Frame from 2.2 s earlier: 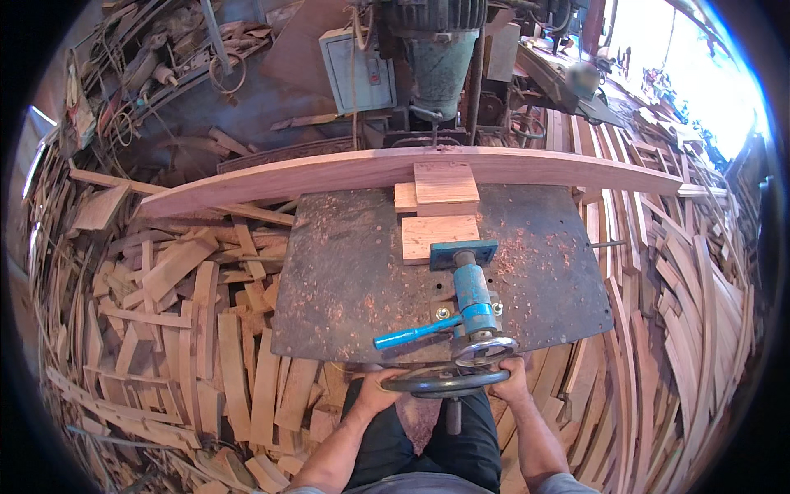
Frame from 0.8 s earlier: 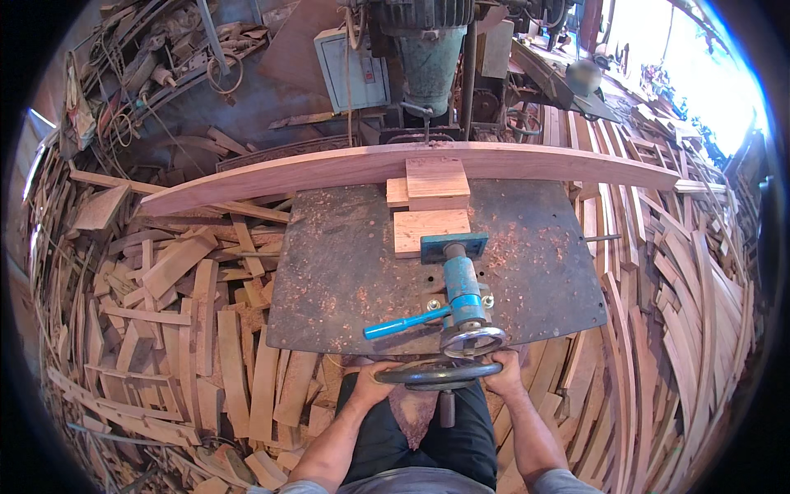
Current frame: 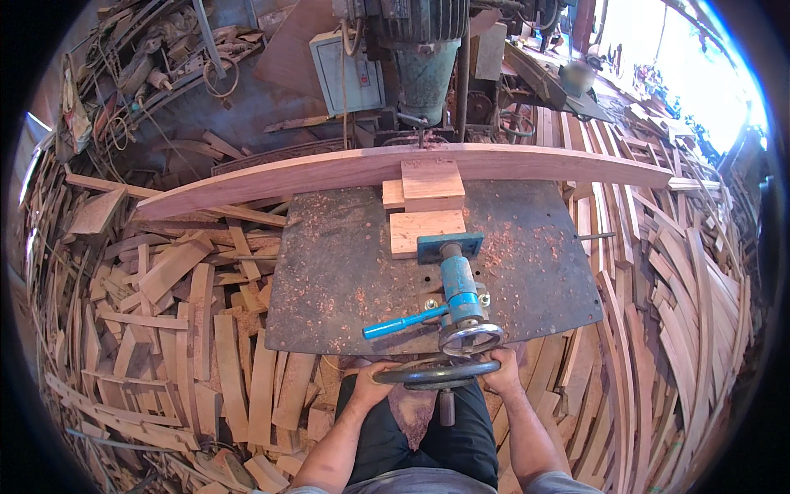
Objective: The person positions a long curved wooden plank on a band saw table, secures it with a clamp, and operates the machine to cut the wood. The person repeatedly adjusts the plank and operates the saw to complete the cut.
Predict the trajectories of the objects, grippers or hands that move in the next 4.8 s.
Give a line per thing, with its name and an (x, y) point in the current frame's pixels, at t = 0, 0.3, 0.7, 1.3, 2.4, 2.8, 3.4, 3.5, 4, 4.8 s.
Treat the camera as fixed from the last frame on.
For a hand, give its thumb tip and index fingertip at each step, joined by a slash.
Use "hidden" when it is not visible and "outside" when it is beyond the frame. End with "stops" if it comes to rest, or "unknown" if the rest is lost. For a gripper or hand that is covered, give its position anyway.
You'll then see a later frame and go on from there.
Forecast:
right hand: (478, 356)/(491, 368) (478, 355)/(491, 368) (479, 357)/(490, 367) (463, 369)/(486, 368) (468, 361)/(490, 371) stops

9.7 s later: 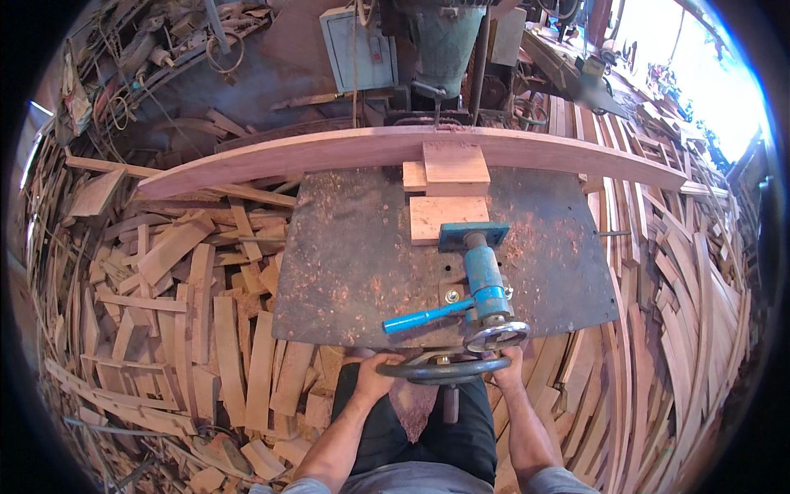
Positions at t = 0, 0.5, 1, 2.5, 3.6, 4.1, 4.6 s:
blue clamp lever: (425, 316) (425, 316) (425, 316) (425, 316) (412, 306) (573, 274) (540, 311)
left hand: (397, 364)/(401, 359) (398, 364)/(401, 359) (397, 364)/(403, 356) (364, 374)/(361, 359) (319, 288)/(349, 280) (519, 210)/(599, 229) (300, 217)/(300, 206)
right hand: (482, 352)/(495, 364) (483, 352)/(486, 355) (481, 350)/(492, 361) (488, 370)/(510, 362) (481, 306)/(488, 299) (512, 307)/(511, 303) (534, 238)/(546, 229)

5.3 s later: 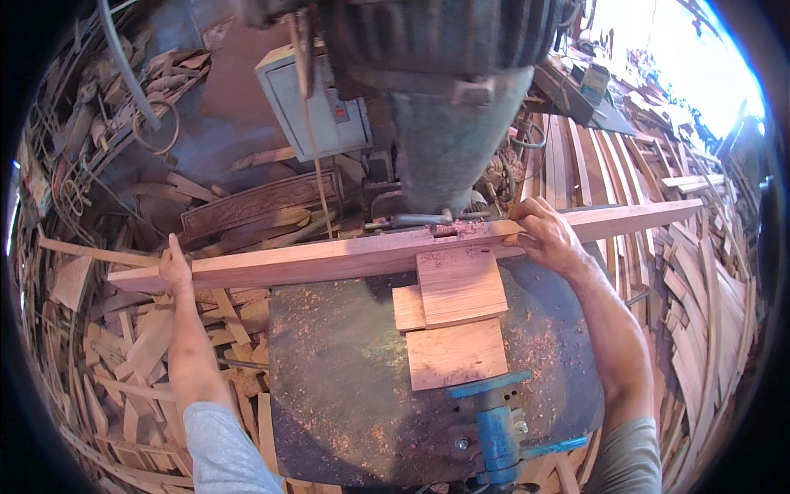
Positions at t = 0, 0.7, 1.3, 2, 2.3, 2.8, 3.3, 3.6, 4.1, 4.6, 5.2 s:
long curved wooden plank: (405, 251) (373, 249) (425, 252) (471, 232) (492, 233) (518, 235) (518, 232) (525, 233) (542, 227) (549, 226) (573, 232)
blue clamp lever: (555, 447) (555, 447) (555, 447) (555, 447) (555, 447) (555, 447) (555, 447) (555, 447) (555, 447) (481, 471) (469, 463)
left hand: (174, 233)/(182, 248) (144, 260)/(140, 270) (163, 264)/(163, 274) (246, 225)/(234, 211) (273, 224)/(276, 219) (341, 214)/(342, 229) (362, 205)/(345, 236) (375, 204)/(359, 232) (373, 199)/(355, 221) (377, 201)/(363, 217) (375, 212)/(366, 216)
right hand: (513, 244)/(529, 231) (639, 223)/(642, 216) (580, 232)/(594, 230) (498, 189)/(513, 201) (507, 195)/(521, 204) (589, 182)/(588, 173) (574, 192)/(574, 193) (572, 198)/(576, 194) (631, 379)/(603, 388) outside (357, 477)/(388, 476)

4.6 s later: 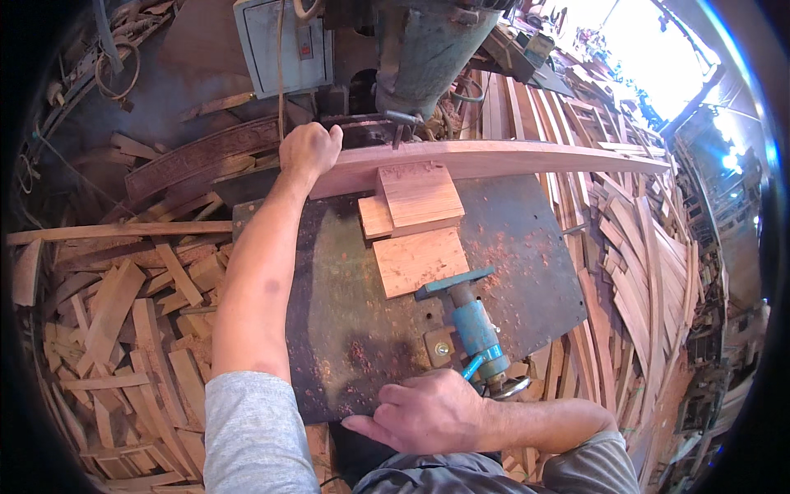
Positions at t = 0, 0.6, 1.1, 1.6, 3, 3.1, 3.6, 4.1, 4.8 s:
long curved wooden plank: (491, 158) (515, 158) (533, 173) stops
large black handwheel: (447, 409) (447, 409) (447, 409) (434, 395) (423, 386) stops
blue clamp lever: (470, 369) (453, 364) (430, 365) (424, 408) stops
left hand: (336, 128)/(320, 146) (342, 129)/(331, 136) (400, 376)/(395, 367) (398, 421)/(383, 406) (381, 379)/(385, 381) (383, 379)/(387, 377) (382, 377)/(386, 378) (381, 377)/(387, 384) (384, 376)/(385, 377)
right hand: (356, 424)/(399, 417) (347, 404)/(376, 400) (360, 392)/(351, 376) (480, 385)/(488, 369) (450, 399)/(466, 387) stops

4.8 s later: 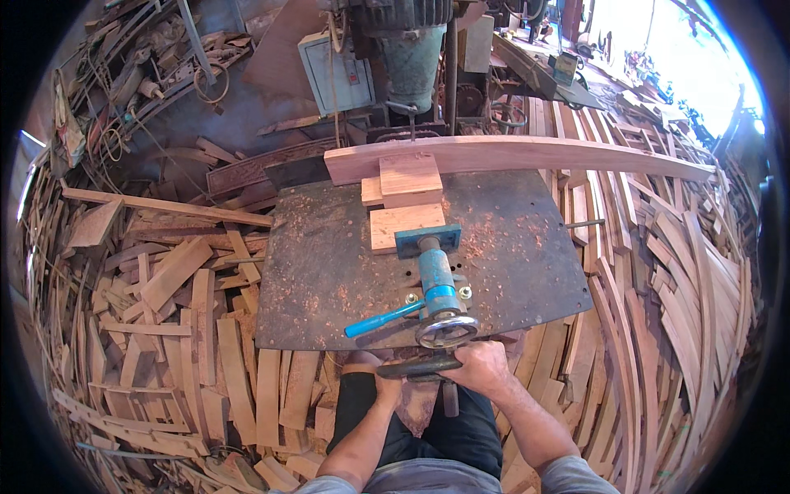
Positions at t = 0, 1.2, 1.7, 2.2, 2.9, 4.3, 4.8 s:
left hand: (401, 362)/(402, 363) (402, 360)/(404, 361) (402, 360)/(405, 361) (401, 363)/(399, 366) (403, 363)/(388, 376) (398, 369)/(397, 362) (399, 366)/(399, 359)
right hand: (440, 368)/(461, 362) (440, 368)/(463, 363) (441, 369)/(465, 363) (469, 351)/(486, 359) (471, 350)/(484, 357) (476, 351)/(490, 362) (475, 347)/(491, 359)

